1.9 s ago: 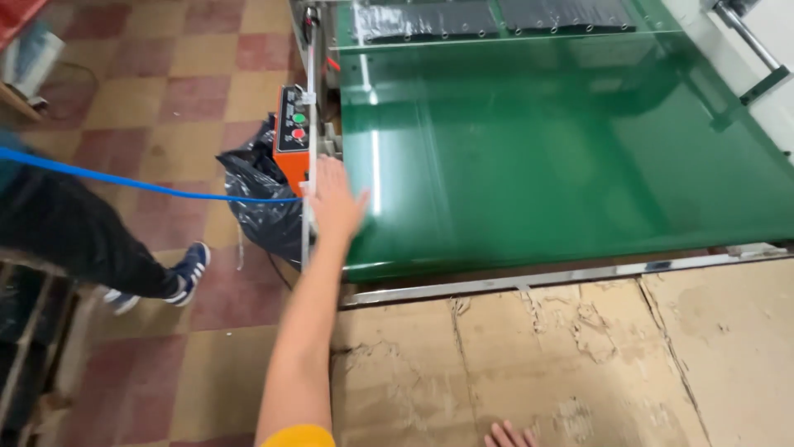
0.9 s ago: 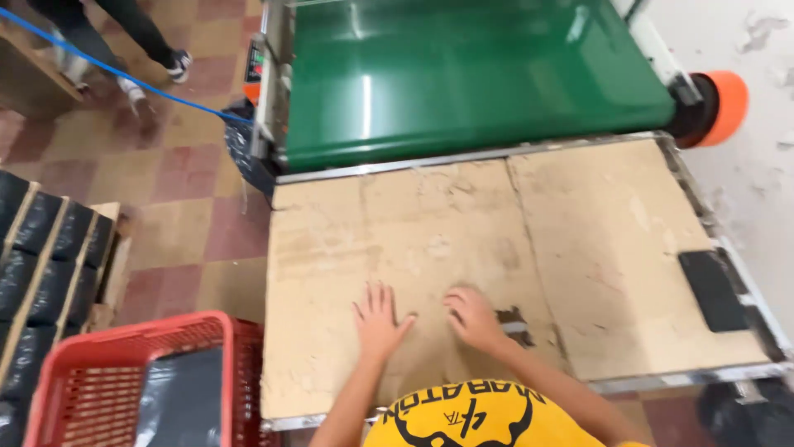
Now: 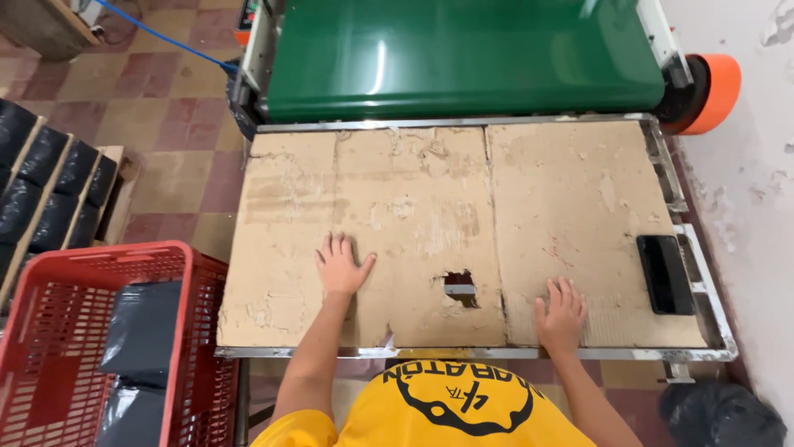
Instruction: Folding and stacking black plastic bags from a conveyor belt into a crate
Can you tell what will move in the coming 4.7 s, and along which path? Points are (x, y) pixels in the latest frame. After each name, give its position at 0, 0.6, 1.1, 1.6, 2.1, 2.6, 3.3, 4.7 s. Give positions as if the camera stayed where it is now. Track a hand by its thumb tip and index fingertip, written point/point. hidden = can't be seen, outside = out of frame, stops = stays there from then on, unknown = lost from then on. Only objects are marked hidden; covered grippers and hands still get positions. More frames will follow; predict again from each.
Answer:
left hand: (373, 256)/(350, 237) (373, 256)/(350, 237) (368, 254)/(348, 236) (371, 256)/(349, 235) (369, 254)/(346, 233) (368, 250)/(348, 232) (364, 245)/(348, 238) (364, 242)/(348, 239)
right hand: (536, 297)/(550, 281) (546, 295)/(553, 277) (541, 291)/(549, 276) (540, 289)/(549, 276) (536, 281)/(547, 266) (539, 286)/(550, 273) stops

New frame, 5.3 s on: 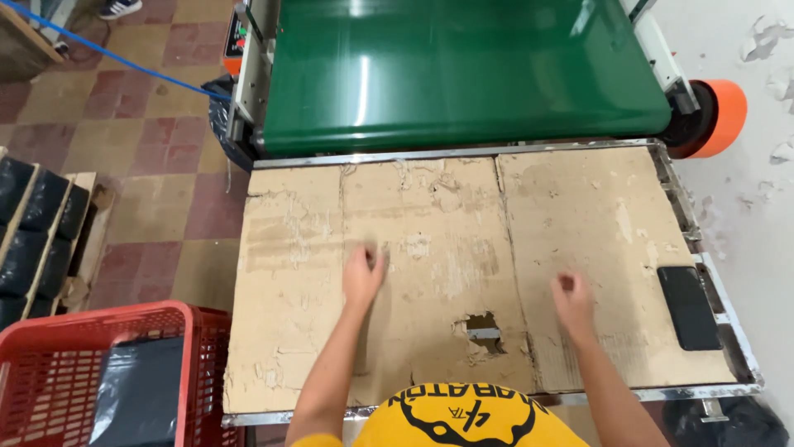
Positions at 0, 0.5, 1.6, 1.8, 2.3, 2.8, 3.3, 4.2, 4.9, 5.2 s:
black plastic bag stack: hidden hidden (359, 69) (363, 89) (367, 252) (356, 343) (392, 263) (395, 272) (391, 342) (391, 335)
black plastic bag stack: hidden hidden (524, 69) (540, 94) (516, 233) stops
left hand: (381, 254)/(375, 254) (377, 169)/(378, 176) (348, 147)/(356, 168) (347, 190)/(354, 202) (348, 363)/(352, 367) (340, 339)/(324, 347) (386, 322)/(370, 300) (328, 246)/(376, 249) (330, 404)/(320, 381) (329, 401)/(326, 403)
right hand: (556, 282)/(559, 278) (532, 180)/(520, 186) (516, 156)/(521, 168) (556, 224)/(554, 237) (472, 342)/(470, 316) (471, 331)/(476, 321) (463, 203)/(468, 202) unknown

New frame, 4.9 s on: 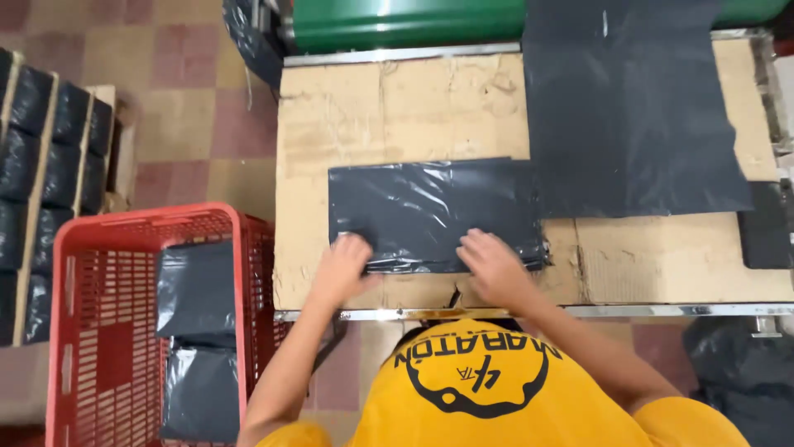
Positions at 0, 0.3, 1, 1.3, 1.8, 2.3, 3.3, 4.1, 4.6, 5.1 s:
black plastic bag stack: (434, 215) (433, 214) (444, 236) (440, 222) (460, 217) (467, 243) (453, 221) stops
black plastic bag stack: (630, 99) (630, 99) (630, 99) (630, 99) (630, 99) (630, 99) outside outside (700, 89) (751, 60)
left hand: (377, 273)/(366, 254) (374, 274)/(371, 276) (406, 233)/(400, 239) (408, 327)/(386, 302) (404, 309)/(392, 299) (406, 238)/(397, 237) (613, 184)/(595, 151) (593, 34)/(575, 45) (572, 74)/(560, 48) (583, 69)/(611, 88)
right hand: (466, 273)/(456, 249) (406, 288)/(396, 248) (427, 313)/(408, 290) (421, 289)/(408, 274) (420, 312)/(415, 274) (591, 223)/(587, 216) (791, 68)/outside outside (677, 58)/(695, 43) (742, 42)/(757, 28)

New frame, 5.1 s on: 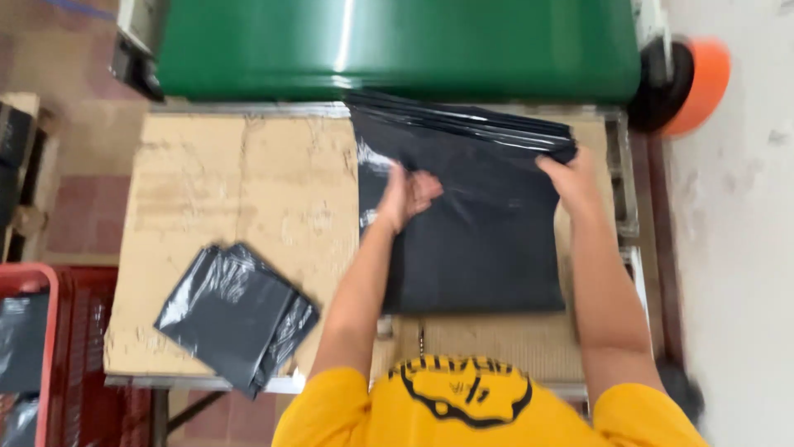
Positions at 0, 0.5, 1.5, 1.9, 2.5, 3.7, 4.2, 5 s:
black plastic bag stack: (236, 317) (236, 317) (236, 317) (236, 317) (250, 306) (254, 291) hidden hidden
black plastic bag stack: (469, 209) (458, 268) (505, 284) (458, 302) (358, 349) (220, 303) outside outside
left hand: (394, 160)/(433, 177) (379, 253)/(358, 238) (476, 243)/(465, 232) (398, 308)/(395, 299) (181, 287)/(185, 279) (199, 269)/(191, 252) outside (228, 204)/(232, 205)
right hand: (534, 156)/(553, 142) (559, 300)/(546, 296) (531, 317)/(507, 315) (473, 301)/(479, 283) (379, 327)/(387, 325) (264, 283)/(274, 248) outside (406, 223)/(395, 224)

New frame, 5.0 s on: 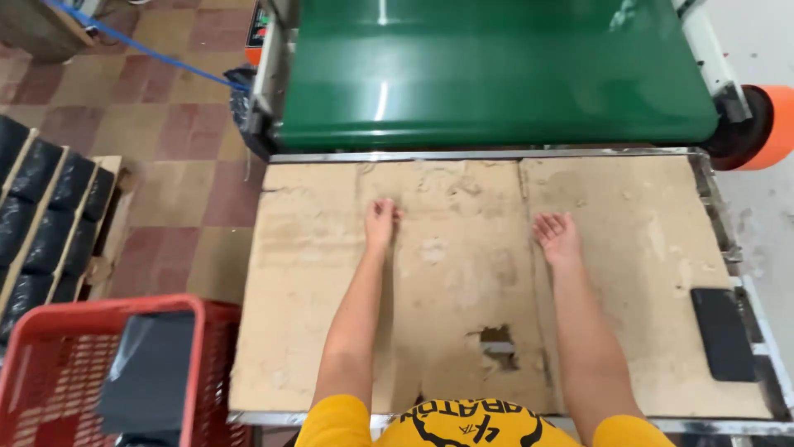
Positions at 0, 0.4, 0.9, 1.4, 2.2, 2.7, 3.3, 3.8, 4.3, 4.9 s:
wrinkled black plastic bag stack: hidden (398, 32) (392, 77) (398, 213) (380, 218) stops
black plastic bag stack: hidden (572, 38) (583, 73) (591, 189) (618, 397) (546, 284) (554, 283) (583, 330) (584, 330) (587, 325)
left hand: (389, 201)/(389, 204) (393, 168)/(398, 176) (384, 157)/(381, 177) (413, 372)/(397, 391) outside (470, 218)/(457, 214) (500, 233)/(482, 215) (446, 243)/(495, 248) (500, 284)/(486, 276) (510, 383)/(498, 353)
right hand: (564, 212)/(552, 215) (573, 171)/(549, 177) (575, 167)/(573, 182) (606, 302)/(603, 299) (629, 347)/(641, 343) (609, 229)/(616, 226) (582, 204)/(589, 183) (693, 322)/(691, 313) (678, 372)/(673, 356) (660, 380)/(658, 364)

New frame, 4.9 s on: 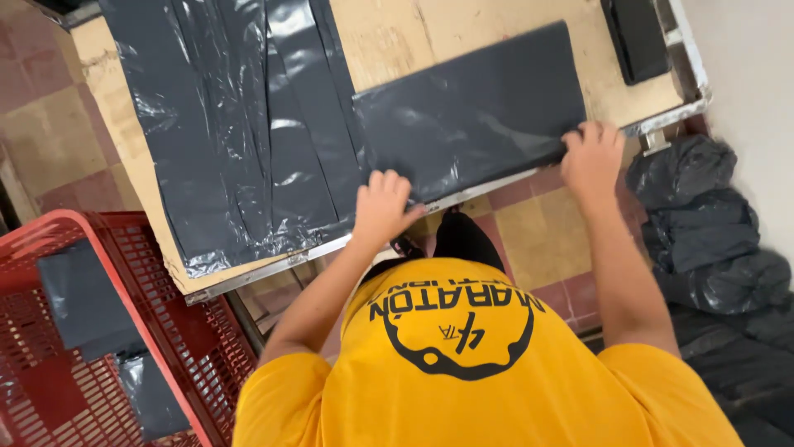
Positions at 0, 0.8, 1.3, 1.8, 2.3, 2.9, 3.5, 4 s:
wrinkled black plastic bag stack: (236, 124) (236, 124) (236, 124) (236, 124) (236, 124) (236, 112) (203, 45) (233, 97)
black plastic bag stack: (471, 118) (521, 138) (520, 148) (258, 204) (21, 416) (27, 327) stops
left hand: (418, 203)/(400, 179) (469, 83)/(467, 100) (495, 109)/(485, 100) (185, 232)/(177, 228) outside (238, 262)/(186, 238) (319, 229)/(278, 194) (329, 94)/(280, 67)
right hand: (562, 153)/(559, 137) (558, 166)/(527, 163) (573, 160)/(607, 142) (312, 160)/(324, 148) (14, 381)/outside (278, 142)/(281, 104) (308, 140)/(324, 126) (339, 218)/(318, 198)

